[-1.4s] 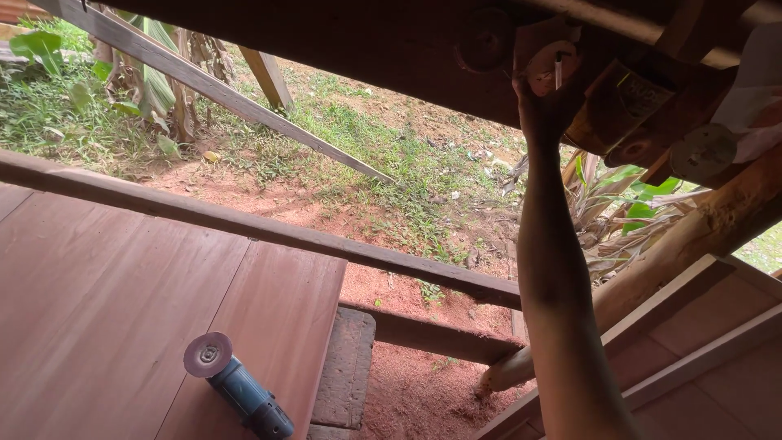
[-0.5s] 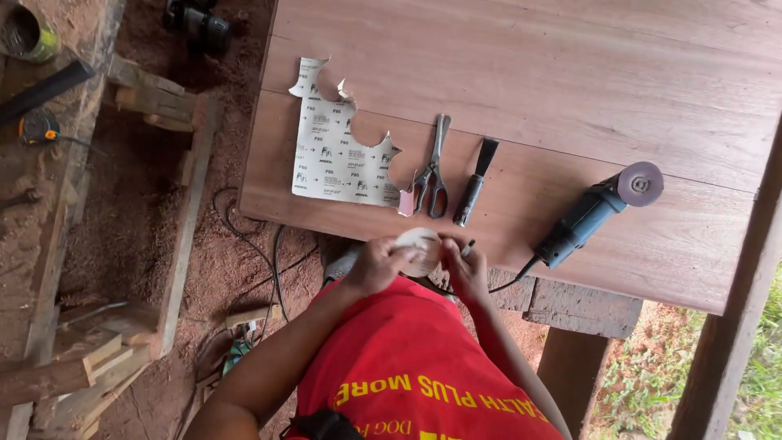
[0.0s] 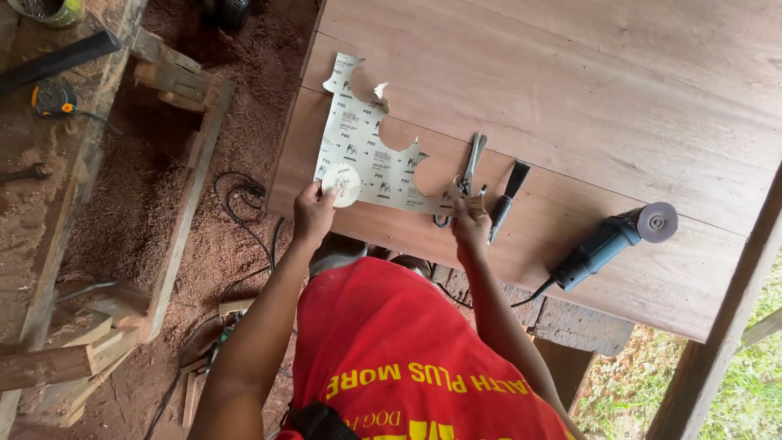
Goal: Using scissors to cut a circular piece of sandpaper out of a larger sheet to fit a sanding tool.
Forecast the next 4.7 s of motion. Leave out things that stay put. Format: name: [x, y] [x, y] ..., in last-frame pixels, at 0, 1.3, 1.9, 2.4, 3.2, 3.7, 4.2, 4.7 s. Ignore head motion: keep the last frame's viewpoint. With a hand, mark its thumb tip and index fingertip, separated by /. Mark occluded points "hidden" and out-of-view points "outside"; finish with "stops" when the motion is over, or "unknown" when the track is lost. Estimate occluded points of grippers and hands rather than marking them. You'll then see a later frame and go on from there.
printed sandpaper sheet with round cutouts: [364, 159] [384, 164] [408, 137] [408, 127] [409, 130] stops
small round sanding disc: [341, 185] [370, 121] [363, 134] [386, 151] [395, 174] stops
white pen with black tip: [481, 193] [493, 202] [531, 198] hidden hidden [402, 160] [396, 165] [394, 171]
left hand: [333, 186]/[335, 187] [357, 121]/[345, 111] [357, 145]/[358, 141] [391, 165]/[389, 163] [377, 195]/[373, 193] [381, 197]/[357, 173] [387, 207]/[371, 177] [386, 207]/[372, 178]
right hand: [459, 200]/[458, 207] [478, 206]/[472, 212] [508, 196]/[512, 191] [405, 164]/[398, 178] [410, 179]/[428, 172] [409, 180]/[409, 156] [399, 189]/[398, 155] [401, 193]/[397, 158]

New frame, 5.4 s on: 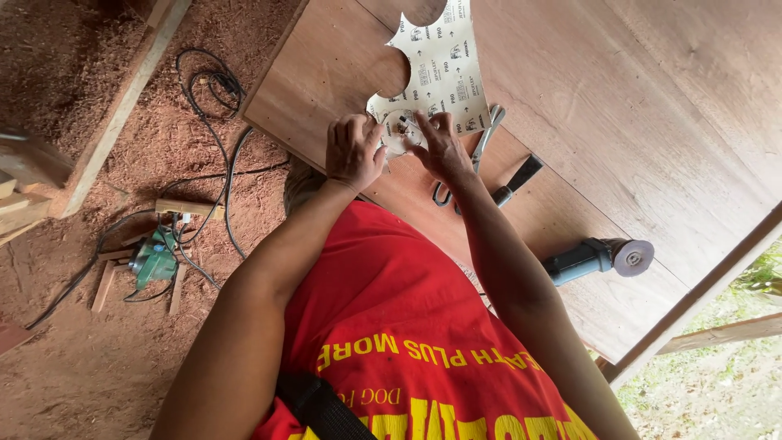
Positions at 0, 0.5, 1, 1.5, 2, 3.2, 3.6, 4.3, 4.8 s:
white pen with black tip: [407, 123] [411, 118] [429, 136] [421, 147] [419, 148] [423, 148] [422, 147] [434, 142] [463, 150]
left hand: [385, 149]/[379, 125] [401, 169]/[401, 138] [401, 170]/[399, 138] [407, 171]/[403, 141] [410, 172]/[403, 139] [413, 172]/[407, 140] [413, 172]/[406, 140] [411, 172]/[405, 138] [411, 171]/[411, 131]
right hand: [404, 146]/[415, 110] [405, 149]/[417, 110] [430, 124]/[423, 128] [408, 141]/[414, 135] [406, 140]/[411, 136] [409, 139]/[414, 135] [408, 139]/[412, 134] [418, 137]/[422, 134] [441, 143]/[445, 134]

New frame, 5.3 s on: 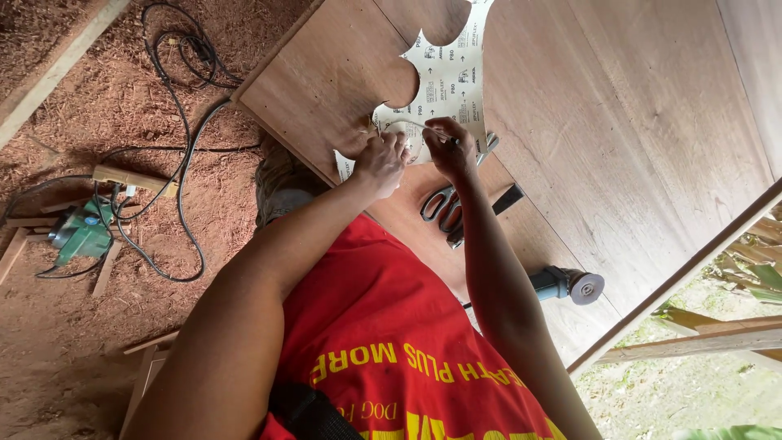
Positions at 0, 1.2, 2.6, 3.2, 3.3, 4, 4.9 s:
small round sanding disc: [402, 137] [407, 140] [404, 138] [396, 138] [397, 138] [412, 134] [417, 154]
white pen with black tip: [428, 128] [417, 177] [427, 132] [404, 126] [404, 127] [457, 114] [402, 175]
left hand: [390, 177]/[407, 145] [390, 154]/[380, 157] [403, 170]/[395, 159] [409, 164]/[415, 138] [408, 168]/[413, 143] [405, 148]/[413, 128] [420, 144]/[414, 141]
right hand: [426, 131]/[429, 124] [412, 176]/[416, 172] [422, 133]/[423, 123] [403, 127]/[401, 121] [400, 129]/[399, 123] [451, 122]/[449, 110] [396, 173]/[398, 158]

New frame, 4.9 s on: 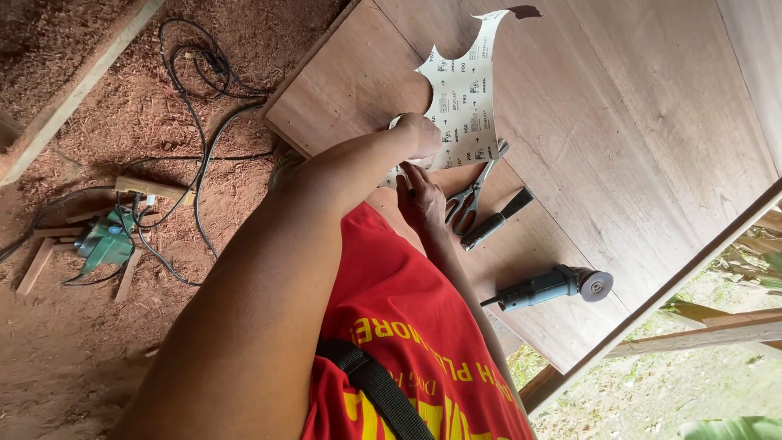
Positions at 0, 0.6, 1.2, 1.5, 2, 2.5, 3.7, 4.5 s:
white pen with black tip: [406, 178] [392, 178] [395, 180] [400, 179] [422, 173] [434, 181] [447, 174] [448, 166]
left hand: [423, 147]/[416, 144] [417, 147]/[412, 141] [413, 147]/[409, 140] [417, 145]/[411, 141] [416, 145]/[409, 140] [410, 148]/[404, 144] [415, 153]/[410, 154] [409, 164]/[411, 153]
right hand: [400, 177]/[402, 163] [400, 185]/[401, 170] [399, 181]/[401, 167] [399, 183]/[401, 169] [408, 190]/[409, 178] [424, 187]/[425, 177] [437, 176]/[441, 165] [442, 170]/[446, 159]

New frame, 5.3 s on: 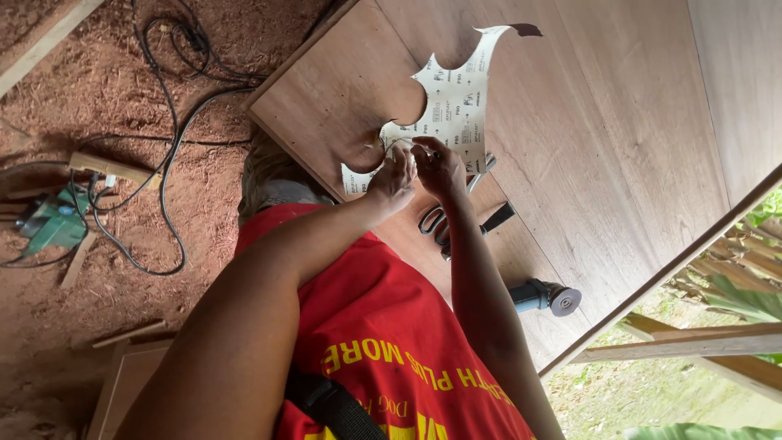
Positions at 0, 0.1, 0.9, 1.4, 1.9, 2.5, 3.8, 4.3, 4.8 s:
printed sandpaper sheet with round cutouts: [446, 116] [446, 114] [448, 116] [468, 115] [468, 115] [468, 115] [459, 116] [524, 117] [545, 230]
small round sanding disc: [403, 152] [401, 151] [398, 152] [433, 164] [475, 247] [511, 265] stops
white pen with black tip: [422, 149] [417, 145] [526, 247] [535, 236] stops
black-handled scissors: [440, 214] [440, 214] [440, 214] [440, 214] [440, 214] [440, 214] [470, 219] [528, 200] [605, 232]
left hand: [394, 184]/[406, 162] [394, 184]/[405, 162] [398, 172]/[407, 128] [417, 161]/[423, 127] [415, 206]/[420, 170] [352, 141]/[331, 99] [421, 142]/[419, 138] [471, 190]/[467, 169] [545, 246]/[599, 175]
right hand: [416, 146]/[416, 138] [413, 144]/[413, 137] [493, 239]/[511, 232] [483, 274]/[514, 275] [471, 248]/[471, 240] [465, 220]/[517, 226] [465, 238]/[453, 226] [497, 219]/[506, 195] [562, 282]/[602, 229]

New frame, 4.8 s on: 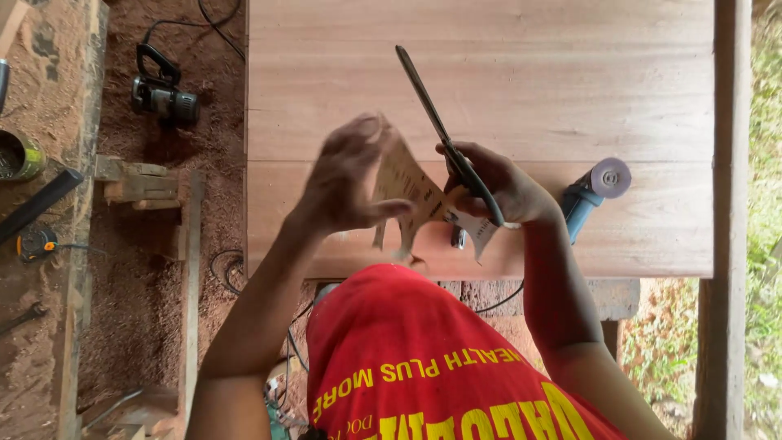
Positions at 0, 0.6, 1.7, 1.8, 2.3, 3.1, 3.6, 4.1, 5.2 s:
printed sandpaper sheet with round cutouts: [409, 189] [332, 168] [341, 203] [342, 202] [339, 203] [334, 211] [335, 211] [332, 210] [334, 219]
black-handled scissors: [447, 147] [449, 180] [425, 176] [424, 175] [424, 176] [422, 179] [421, 180] [420, 180] [422, 186]
left hand: [407, 202]/[385, 131] [351, 91]/[345, 102] [379, 101]/[361, 114] [381, 103]/[363, 118] [383, 112]/[360, 126] [379, 120]/[358, 133] [380, 122]/[361, 131] [375, 118]/[357, 130] [381, 133]/[362, 144]
right hand: [458, 207]/[445, 148] [456, 202]/[447, 177] [428, 224]/[414, 197] [423, 223]/[414, 201] [420, 222]/[414, 207] [419, 223]/[415, 214] [416, 220]/[416, 217] [411, 219]/[416, 217] [423, 229]/[411, 219]

